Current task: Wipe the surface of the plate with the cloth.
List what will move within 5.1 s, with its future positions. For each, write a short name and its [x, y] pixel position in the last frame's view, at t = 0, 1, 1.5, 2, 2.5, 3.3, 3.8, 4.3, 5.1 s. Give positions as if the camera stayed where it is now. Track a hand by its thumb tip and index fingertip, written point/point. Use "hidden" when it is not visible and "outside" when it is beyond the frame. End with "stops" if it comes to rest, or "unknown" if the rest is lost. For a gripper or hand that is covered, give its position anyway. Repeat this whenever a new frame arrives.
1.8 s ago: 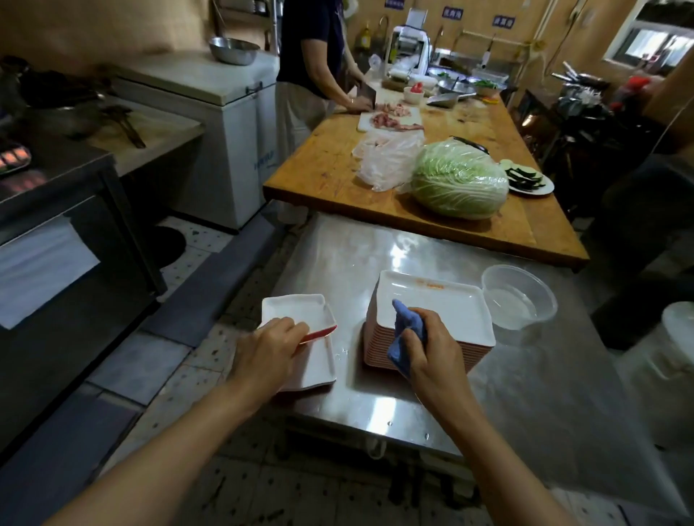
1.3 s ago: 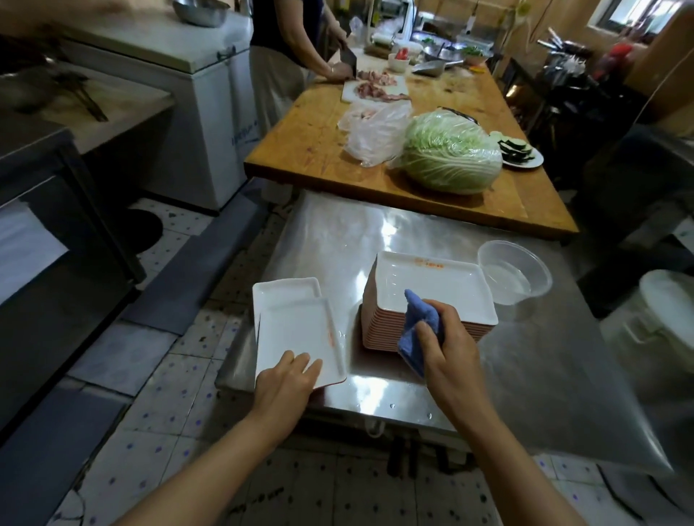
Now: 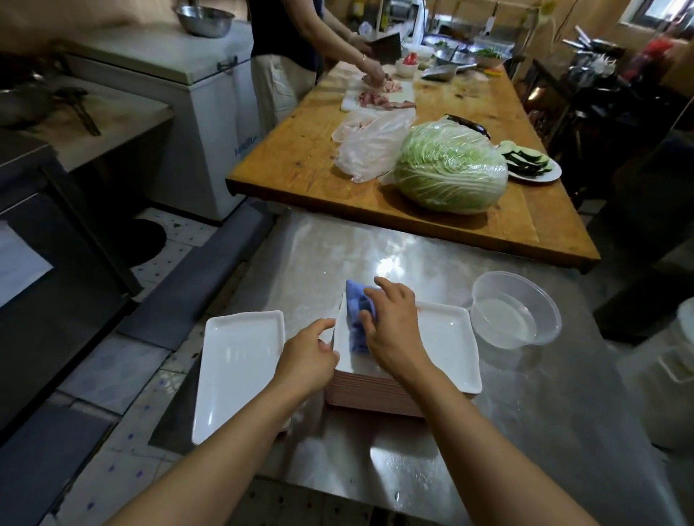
blue cloth: [359, 313] [434, 359] [367, 321] [450, 315] [386, 344] [375, 356] [460, 369] [529, 383] [565, 390]
red and white rectangular plate: [412, 342] [412, 342] [412, 342] [412, 342] [412, 342] [412, 342] [412, 342] [409, 341] [443, 322]
left hand: [330, 351]/[337, 318] [340, 353]/[340, 320] [333, 350]/[339, 319] [332, 350]/[337, 322] [332, 351]/[336, 325] [334, 351]/[338, 324] [333, 348]/[337, 325] [416, 383]/[411, 356] [428, 324]/[417, 321]
right hand: [366, 306]/[364, 292] [451, 390]/[424, 370] [371, 338]/[366, 318] [448, 324]/[440, 313] [379, 374]/[371, 370] [380, 394]/[367, 376] [471, 408]/[452, 392] [520, 391]/[538, 387] [546, 378]/[579, 380]

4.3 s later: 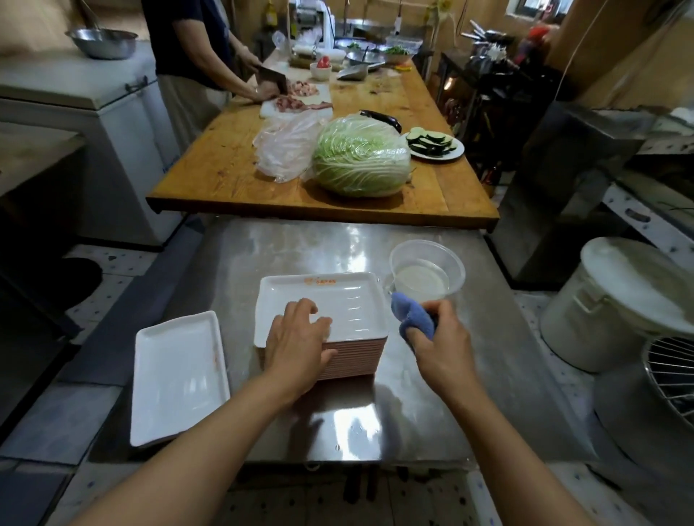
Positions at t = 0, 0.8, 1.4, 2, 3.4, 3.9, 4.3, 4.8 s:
blue cloth: [411, 317] [421, 309] [220, 251] [352, 251] [331, 234] [381, 255] [341, 297] [246, 270]
red and white rectangular plate: [322, 308] [318, 278] [206, 366] [245, 366] [340, 317] [290, 304] [293, 296] [240, 301]
left hand: [332, 343]/[326, 321] [307, 279]/[298, 279] [194, 311]/[197, 315] [215, 305]/[222, 307] [305, 288]/[298, 245] [250, 285]/[245, 263] [254, 279]/[251, 273] [190, 278]/[189, 276]
right hand: [407, 325]/[415, 317] [408, 305]/[427, 298] [181, 296]/[200, 207] [327, 262]/[362, 206] [314, 264]/[323, 182] [368, 296]/[374, 225] [317, 376]/[313, 284] [237, 339]/[228, 248]

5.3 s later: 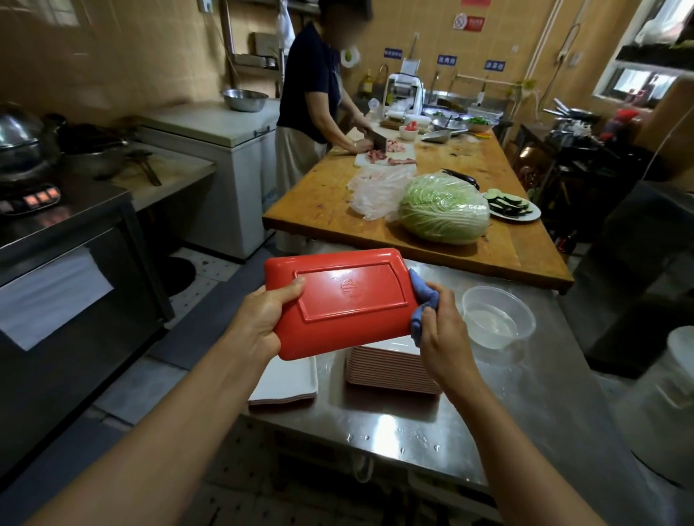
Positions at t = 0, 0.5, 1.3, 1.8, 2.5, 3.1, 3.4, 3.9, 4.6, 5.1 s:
blue cloth: [423, 304] [380, 333] [381, 346] [399, 350] [420, 317] [401, 311] [377, 309] [438, 315] [388, 310] [369, 333]
red and white rectangular plate: [342, 302] [290, 313] [279, 355] stops
left hand: [310, 279]/[302, 276] [294, 323]/[288, 307] [276, 401]/[283, 391] [296, 403]/[297, 380] [363, 315]/[352, 320] [353, 322]/[349, 316] [354, 324]/[348, 319] [354, 325]/[349, 319] [356, 326]/[351, 322] [349, 321]/[351, 321]
right hand: [427, 303]/[415, 285] [386, 335]/[377, 321] [386, 355]/[381, 330] [401, 353]/[401, 330] [425, 321]/[422, 307] [405, 315]/[401, 302] [369, 324]/[364, 321] [430, 325]/[426, 309] [382, 322]/[377, 306] [368, 337]/[360, 334]

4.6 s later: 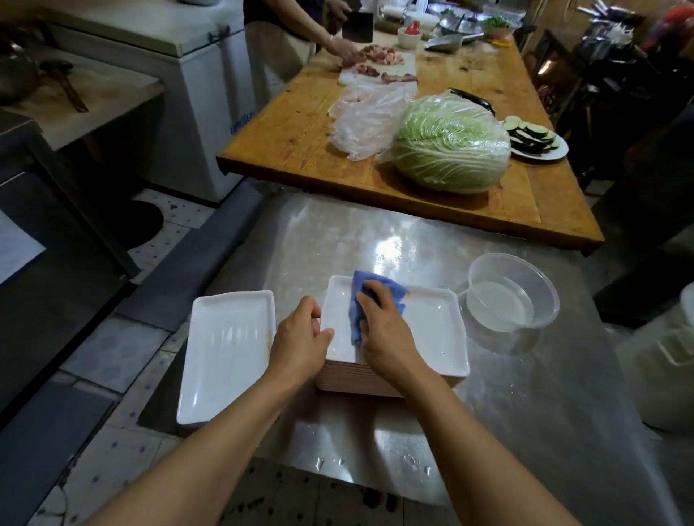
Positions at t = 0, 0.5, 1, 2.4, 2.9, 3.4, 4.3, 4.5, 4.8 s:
blue cloth: [371, 302] [343, 342] [440, 353] [499, 355] [529, 374] [544, 361] [457, 295] [551, 315] [549, 382]
red and white rectangular plate: [396, 325] [396, 325] [396, 325] [398, 327] [407, 331] [404, 360] [392, 419] [426, 405] [454, 364]
left hand: [327, 325]/[319, 321] [316, 320]/[320, 319] [331, 328]/[322, 317] [394, 363]/[386, 341] [398, 362]/[401, 368] [358, 329]/[355, 341] [341, 352]/[351, 370] [363, 349]/[382, 363] [381, 319]/[400, 333]
right hand: [363, 319]/[357, 294] [340, 350]/[330, 342] [454, 379]/[444, 380] [499, 370]/[492, 357] [520, 377]/[518, 359] [520, 364]/[534, 327] [453, 327]/[475, 228] [548, 333]/[580, 251] [524, 372]/[619, 306]

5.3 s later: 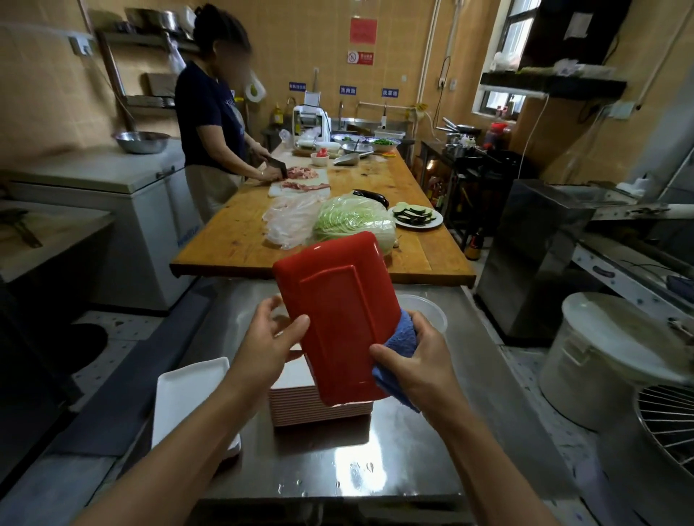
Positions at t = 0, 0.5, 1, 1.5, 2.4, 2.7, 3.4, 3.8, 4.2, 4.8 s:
blue cloth: [398, 357] [413, 337] [310, 263] [372, 312] [326, 325] [254, 347] [295, 341] [273, 382] [283, 394] [292, 409]
red and white rectangular plate: [342, 318] [341, 328] [332, 325] [306, 315] [273, 336] [281, 345] [225, 360] [179, 369] [190, 403] [192, 416]
left hand: [311, 312]/[293, 293] [321, 329]/[326, 300] [305, 329]/[299, 299] [274, 317]/[268, 298] [231, 320]/[238, 334] [211, 321]/[239, 337] [175, 351]/[178, 352] [180, 387]/[168, 376] [174, 464]/[185, 442] [189, 503]/[194, 461]
right hand: [369, 345]/[381, 316] [383, 346]/[375, 298] [311, 295]/[307, 241] [363, 323]/[370, 277] [313, 344]/[319, 306] [241, 388]/[234, 348] [294, 341]/[288, 322] [277, 354]/[270, 355] [289, 370]/[280, 372] [302, 377]/[287, 378]

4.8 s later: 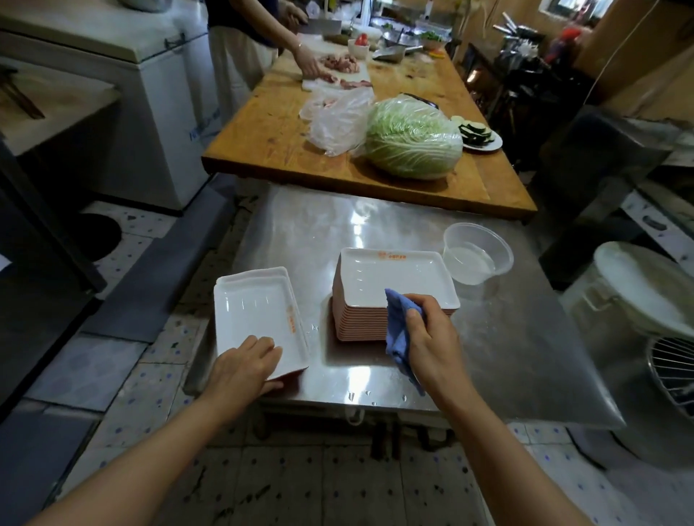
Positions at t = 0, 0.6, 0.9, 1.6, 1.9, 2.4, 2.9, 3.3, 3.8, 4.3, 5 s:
blue cloth: [401, 333] [430, 303] [458, 283] [509, 253] [533, 250] [539, 253] [540, 251] [483, 231] [421, 251] [358, 235] [402, 256]
red and white rectangular plate: [258, 323] [256, 306] stops
red and white rectangular plate: [396, 279] [396, 279] [396, 279] [416, 243] [457, 199] [492, 193] [486, 198] [428, 235] [385, 267] [414, 254] [402, 234]
left hand: [267, 402]/[269, 366] [329, 297]/[313, 301] [349, 286]/[334, 273] [368, 256]/[359, 238] [421, 212]/[415, 184] [454, 199]/[467, 173] [443, 210]/[451, 182] [391, 250]/[386, 225] [350, 284]/[352, 257] [352, 254]/[361, 237] [342, 239]/[349, 225]
right hand: [411, 301]/[396, 301] [440, 277]/[431, 277] [466, 259]/[460, 257] [520, 230]/[512, 228] [546, 232]/[539, 226] [550, 236]/[549, 231] [551, 233]/[548, 229] [484, 224]/[480, 212] [423, 248]/[417, 248] [365, 246]/[354, 218] [419, 286]/[409, 269]

